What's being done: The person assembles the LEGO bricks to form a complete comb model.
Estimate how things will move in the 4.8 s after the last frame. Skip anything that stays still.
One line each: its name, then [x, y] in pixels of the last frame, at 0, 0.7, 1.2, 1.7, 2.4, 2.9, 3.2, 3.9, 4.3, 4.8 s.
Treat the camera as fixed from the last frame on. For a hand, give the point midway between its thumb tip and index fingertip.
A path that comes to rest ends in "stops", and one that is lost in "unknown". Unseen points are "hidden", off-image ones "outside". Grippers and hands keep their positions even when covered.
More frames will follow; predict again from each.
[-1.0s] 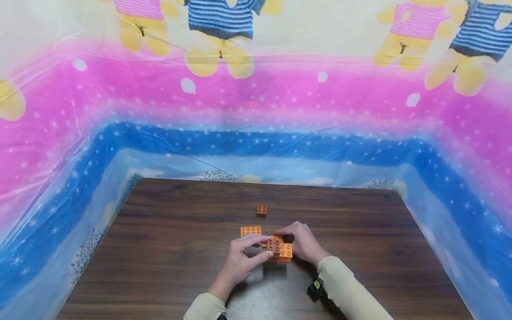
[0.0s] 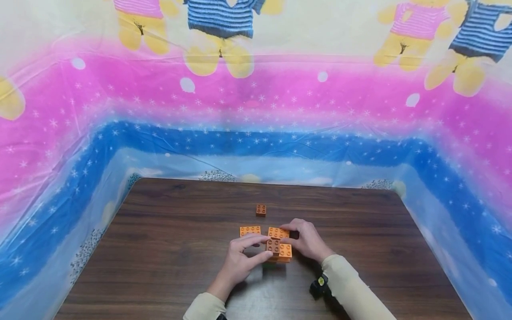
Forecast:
long orange LEGO brick: [278, 234] [285, 223] [284, 222] [285, 225] [284, 232] [281, 240] [281, 242] stops
right hand: [274, 230] [280, 221] [279, 222] [279, 223] [278, 230] [276, 235] [276, 238] stops

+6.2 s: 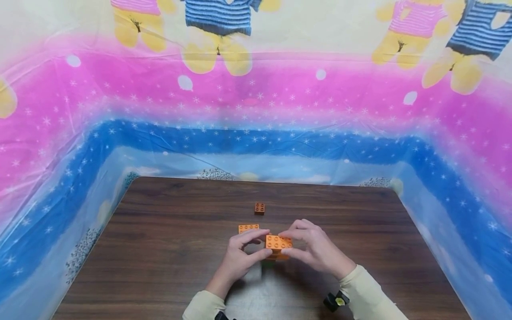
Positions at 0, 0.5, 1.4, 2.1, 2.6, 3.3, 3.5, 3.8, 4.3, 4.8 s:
right hand: [274, 240] [274, 240] [274, 240] [274, 240] [275, 225] [274, 203] [272, 202] [270, 201] [265, 202] [259, 202]

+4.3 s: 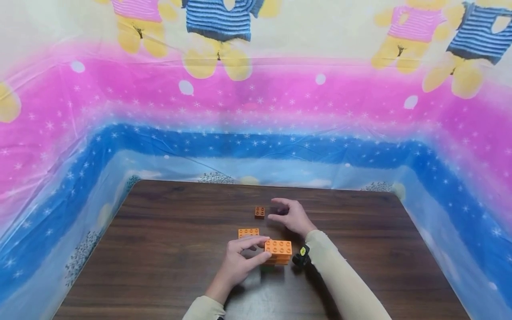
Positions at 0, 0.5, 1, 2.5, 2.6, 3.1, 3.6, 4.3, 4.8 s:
small brown square LEGO brick: [259, 212] [259, 212] [260, 212] [264, 211] [265, 211] [269, 212] [274, 216] [273, 236] [274, 240]
right hand: [265, 205] [260, 205] [256, 206] [257, 208] [258, 209] [262, 210] [268, 214] [265, 232] [266, 237]

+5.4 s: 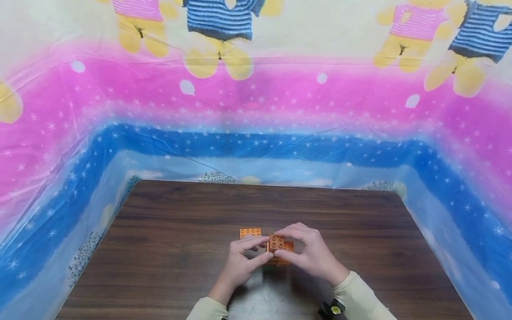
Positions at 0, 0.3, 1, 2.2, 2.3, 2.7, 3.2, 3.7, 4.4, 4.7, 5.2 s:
right hand: [269, 239] [269, 240] [267, 240] [267, 240] [267, 240] [267, 240] [266, 241] [266, 241] [277, 222] [280, 213] [271, 213]

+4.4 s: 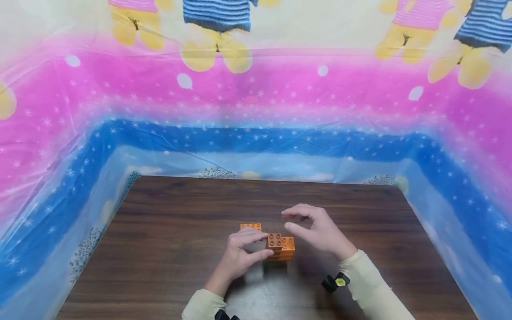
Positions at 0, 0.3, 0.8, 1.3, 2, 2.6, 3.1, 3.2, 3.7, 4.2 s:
right hand: [277, 218] [280, 208] [271, 209] [261, 214] [252, 222] [250, 224] [249, 225] [250, 225] [251, 223] [254, 222]

